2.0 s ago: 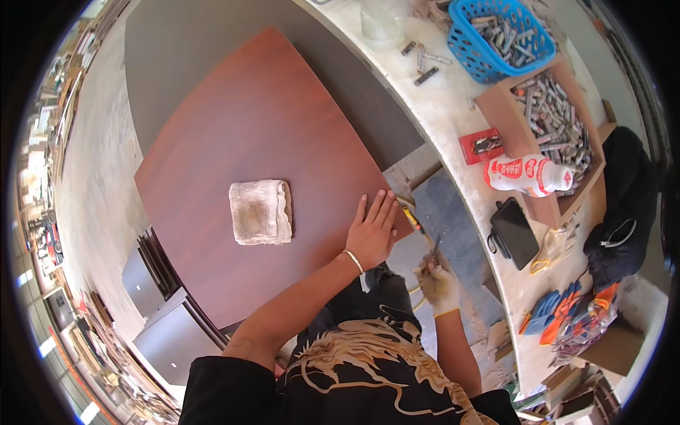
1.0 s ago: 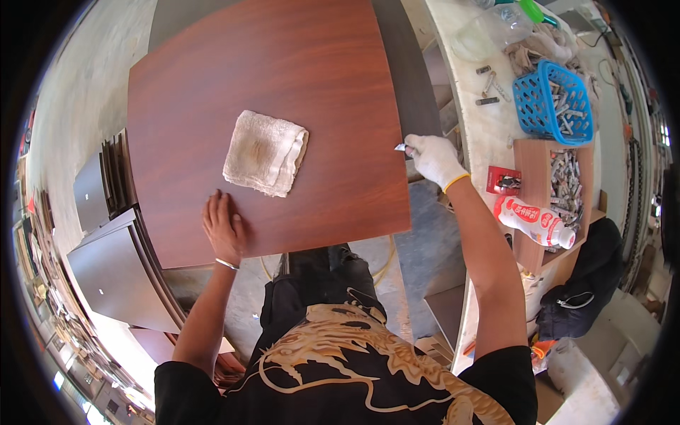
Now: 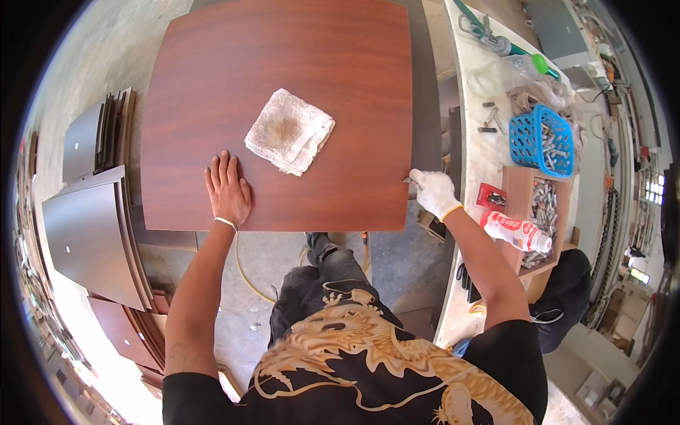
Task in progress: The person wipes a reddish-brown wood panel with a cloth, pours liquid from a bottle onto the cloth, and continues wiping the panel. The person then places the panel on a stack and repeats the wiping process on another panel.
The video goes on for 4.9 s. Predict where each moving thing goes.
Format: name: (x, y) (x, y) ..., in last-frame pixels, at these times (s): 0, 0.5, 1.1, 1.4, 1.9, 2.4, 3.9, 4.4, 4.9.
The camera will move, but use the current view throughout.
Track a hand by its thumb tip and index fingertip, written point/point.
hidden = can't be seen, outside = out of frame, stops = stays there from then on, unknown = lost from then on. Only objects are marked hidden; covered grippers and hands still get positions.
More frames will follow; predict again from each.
metal scraper blade: (409, 180) (411, 165) (409, 175) (412, 152) (414, 145) (410, 137) (413, 182) (409, 194) (409, 207)
right hand: (417, 183)/(417, 181) (419, 170)/(419, 169) (417, 180)/(418, 178) (420, 158)/(419, 155) (421, 153)/(422, 151) (418, 143)/(419, 142) (419, 189)/(417, 187) (418, 202)/(415, 197) (415, 213)/(414, 208)

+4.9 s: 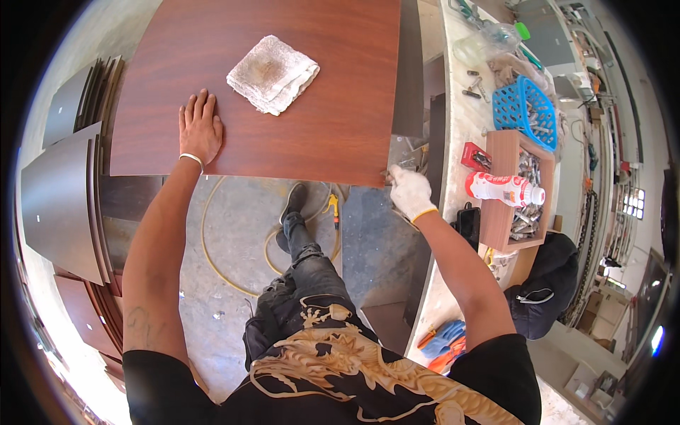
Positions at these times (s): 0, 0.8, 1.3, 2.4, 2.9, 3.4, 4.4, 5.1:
metal scraper blade: (387, 173) (378, 237) (385, 200) (226, 177) (320, 185) (197, 177) (154, 177) (225, 179)
left hand: (214, 117)/(210, 94) (269, 181)/(265, 146) (229, 215)/(233, 182) (137, 139)/(128, 149) (134, 137)/(125, 149) (133, 136)/(124, 148) (134, 136)/(123, 147) (126, 135)/(121, 146)
right hand: (394, 179)/(393, 175) (380, 226)/(376, 229) (386, 200)/(390, 202) (223, 181)/(234, 184) (315, 186)/(323, 190) (192, 184)/(200, 187) (154, 187)/(161, 188) (222, 190)/(230, 188)

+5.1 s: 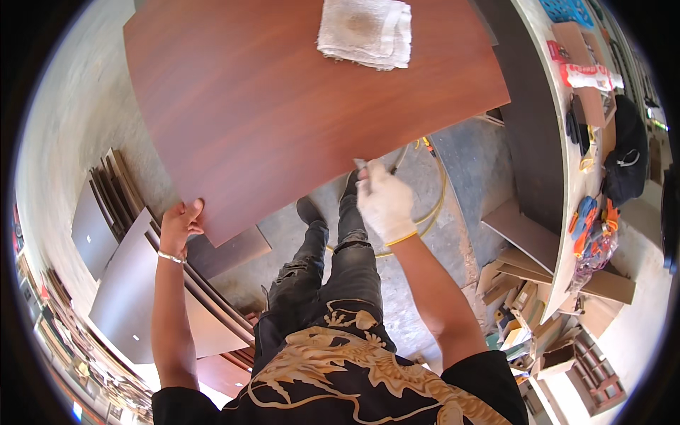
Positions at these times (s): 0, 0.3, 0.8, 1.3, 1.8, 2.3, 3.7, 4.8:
metal scraper blade: (360, 166) (479, 118) (351, 176) (344, 179) (268, 218) (243, 267) (134, 83) (148, 30)
left hand: (200, 197)/(198, 212) (198, 202)/(196, 213) (199, 203)/(201, 213) (208, 197)/(209, 210) (217, 192)/(218, 202) (216, 186)/(216, 199) (132, 82)/(133, 92) (142, 31)/(142, 36)
right hand: (364, 178)/(370, 172) (478, 120)/(476, 120) (354, 192)/(360, 183) (342, 188)/(348, 181) (270, 233)/(277, 227) (243, 271)/(252, 268) (239, 53)/(235, 24) (235, 58)/(229, 26)

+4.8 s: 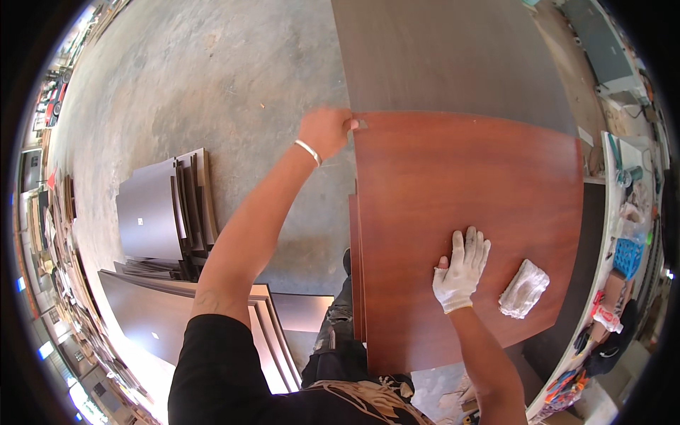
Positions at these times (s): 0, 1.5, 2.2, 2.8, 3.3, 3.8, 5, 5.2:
metal scraper blade: (360, 124) (367, 280) (370, 355) (340, 342) (358, 272) (368, 295) (400, 363) (506, 327)
left hand: (353, 120)/(348, 123) (359, 268)/(355, 270) (361, 345)/(360, 347) (340, 336)/(331, 335) (351, 258)/(342, 261) (361, 282)/(354, 283) (397, 345)/(401, 338) (441, 317)/(439, 315)
right hand: (446, 260)/(459, 232) (444, 237)/(459, 217) (445, 230)/(458, 212) (447, 233)/(460, 212) (446, 237)/(460, 216) (445, 238)/(459, 218) (391, 364)/(389, 352) (491, 332)/(484, 333)

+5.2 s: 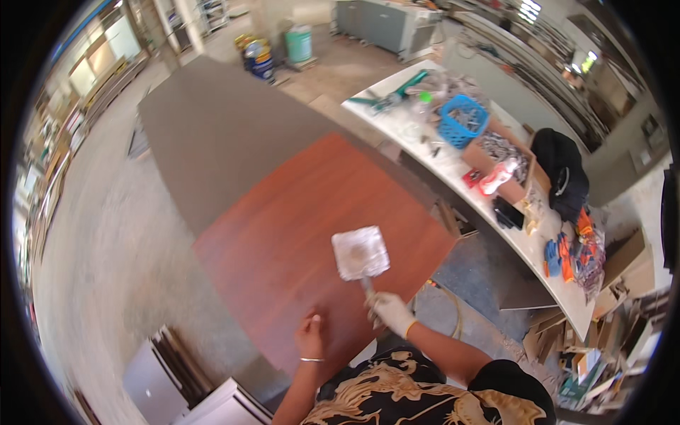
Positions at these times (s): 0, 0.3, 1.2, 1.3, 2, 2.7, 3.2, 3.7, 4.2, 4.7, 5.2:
folded white cloth: (360, 253) (360, 253) (350, 253) (355, 242) (482, 224) (369, 226) (371, 244) (414, 217) (360, 166) (345, 147) (389, 183)
metal scraper blade: (368, 287) (460, 181) (457, 174) stops
clear bottle with green cap: (418, 115) (418, 115) (418, 115) (418, 115) (441, 153) (319, 230) (335, 248) (282, 263) (290, 281) (290, 278) (285, 265)
left hand: (319, 318)/(321, 319) (310, 299)/(307, 295) (274, 213)/(261, 199) (286, 212)/(275, 200) (416, 163)/(414, 152) (309, 230)/(309, 224) (319, 258)/(316, 247) (303, 270)/(270, 265) (311, 275)/(270, 275) (311, 273)/(274, 274) (309, 269)/(273, 265)
right hand: (373, 301)/(370, 306) (456, 196)/(452, 203) (352, 272)/(341, 259) (356, 254)/(348, 243) (492, 230)/(482, 219) (385, 220)/(364, 213) (389, 233)/(373, 228) (406, 232)/(411, 214) (355, 172)/(358, 159) (345, 155)/(349, 145) (389, 193)/(391, 184)

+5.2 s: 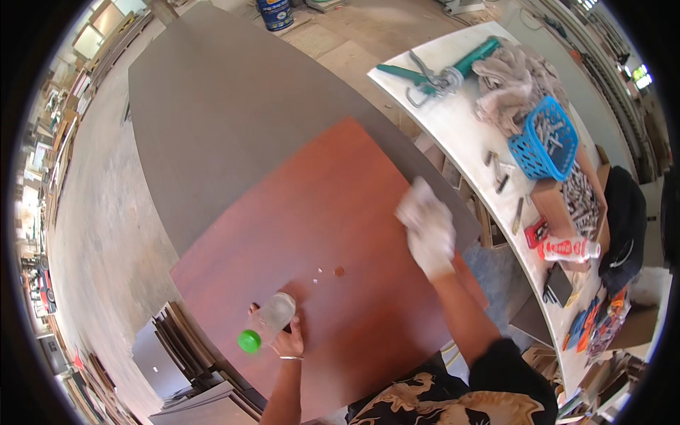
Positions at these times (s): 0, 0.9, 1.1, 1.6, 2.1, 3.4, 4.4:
folded white cloth: (419, 204) (465, 274) (452, 250) (471, 279) (469, 294) (382, 365) (382, 377)
clear bottle with green cap: (268, 322) (244, 300) (247, 299) (243, 295) (240, 290) (267, 310) outside
left hand: (299, 318)/(257, 307) (276, 302)/(244, 299) (282, 300)/(247, 296) (276, 298)/(245, 296) (273, 293)/(243, 290) (285, 310)/(268, 297) outside
right hand: (417, 219)/(422, 206) (459, 289)/(472, 269) (447, 261)/(457, 251) (463, 295)/(483, 276) (451, 314)/(464, 297) (393, 380)/(375, 372) (398, 380)/(379, 383)

